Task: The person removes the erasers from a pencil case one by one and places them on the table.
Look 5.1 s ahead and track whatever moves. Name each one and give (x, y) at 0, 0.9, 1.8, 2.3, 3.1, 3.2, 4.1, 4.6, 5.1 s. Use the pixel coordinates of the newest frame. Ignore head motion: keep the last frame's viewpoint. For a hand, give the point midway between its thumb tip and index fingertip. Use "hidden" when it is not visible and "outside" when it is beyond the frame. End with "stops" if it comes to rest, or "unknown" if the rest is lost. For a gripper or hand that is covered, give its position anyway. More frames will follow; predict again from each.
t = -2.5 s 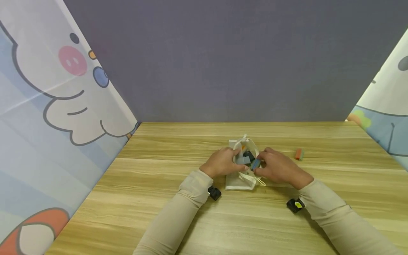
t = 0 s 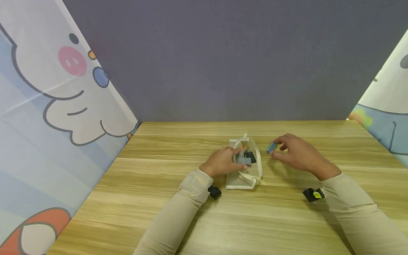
blue eraser: (272, 148) (278, 145) (282, 146) (285, 146) (290, 148) (290, 149) (289, 153) (291, 153) hidden
right hand: (274, 150) (281, 146) (285, 148) (288, 148) (294, 150) (294, 150) (294, 155) (292, 153) (276, 154)

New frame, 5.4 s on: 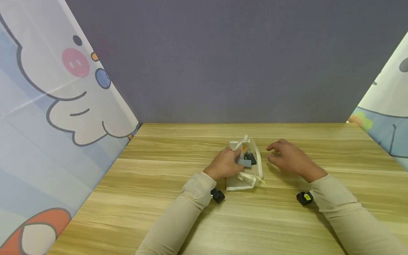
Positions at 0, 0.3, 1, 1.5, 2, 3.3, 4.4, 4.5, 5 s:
black eraser: (252, 159) (252, 159) (252, 159) (253, 159) (253, 159) (256, 156) (263, 149) stops
right hand: (271, 155) (262, 157) (254, 159) (253, 161) (255, 162) (258, 160) (265, 153) stops

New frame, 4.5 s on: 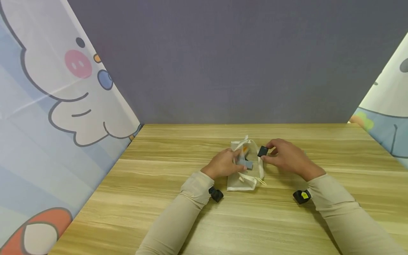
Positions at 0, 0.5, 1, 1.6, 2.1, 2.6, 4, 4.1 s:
black eraser: (263, 151) (264, 151) (264, 151) (272, 153) (279, 153) (285, 156) (296, 169) (296, 171)
left hand: (246, 160) (245, 163) (245, 163) (245, 164) (246, 164) (245, 166) (243, 168) (243, 171)
right hand: (266, 155) (268, 155) (269, 155) (277, 155) (284, 156) (291, 157) (302, 172) (302, 173)

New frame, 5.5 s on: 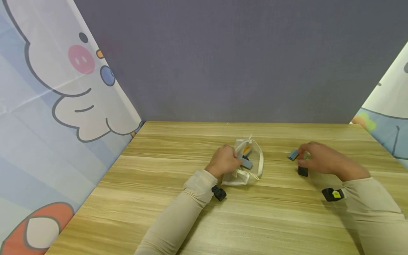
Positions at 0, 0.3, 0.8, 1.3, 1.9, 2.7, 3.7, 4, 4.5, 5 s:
white mesh pencil case: (245, 164) (247, 162) (252, 165) stops
gray-blue eraser: (246, 163) (246, 163) (246, 163) (246, 163) (246, 163) (258, 168) (257, 170) (257, 170) (258, 171) (254, 169)
left hand: (237, 165) (239, 164) (245, 164) stops
right hand: (301, 162) (291, 158) (272, 159) (262, 165) (262, 169) (261, 173) stops

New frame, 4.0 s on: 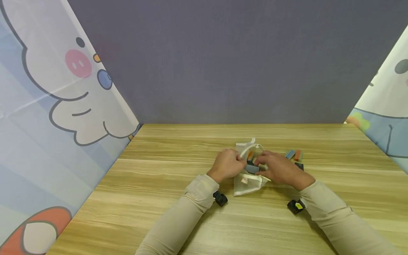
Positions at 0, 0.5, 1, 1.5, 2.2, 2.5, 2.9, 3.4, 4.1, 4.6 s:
white mesh pencil case: (250, 169) (250, 169) (250, 169) (251, 167) (246, 166) (245, 167) (243, 165) stops
gray-blue eraser: (252, 169) (252, 169) (252, 167) (255, 163) (255, 159) (257, 159) (260, 156) (266, 153) (270, 151) (277, 150)
left hand: (241, 167) (241, 167) (242, 166) (243, 165) (238, 163) (237, 163) (233, 161) stops
right hand: (257, 175) (257, 175) (257, 172) (260, 168) (262, 163) (263, 163) (268, 160) (273, 156) (278, 155) (285, 153)

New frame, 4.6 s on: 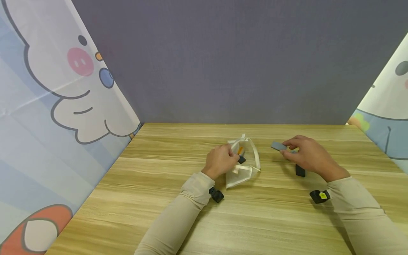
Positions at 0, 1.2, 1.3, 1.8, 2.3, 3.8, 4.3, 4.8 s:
gray-blue eraser: (279, 147) (284, 161) (284, 161) (284, 161) (284, 163) hidden hidden hidden
right hand: (285, 150) (290, 165) (290, 166) (291, 166) (284, 158) (250, 157) stops

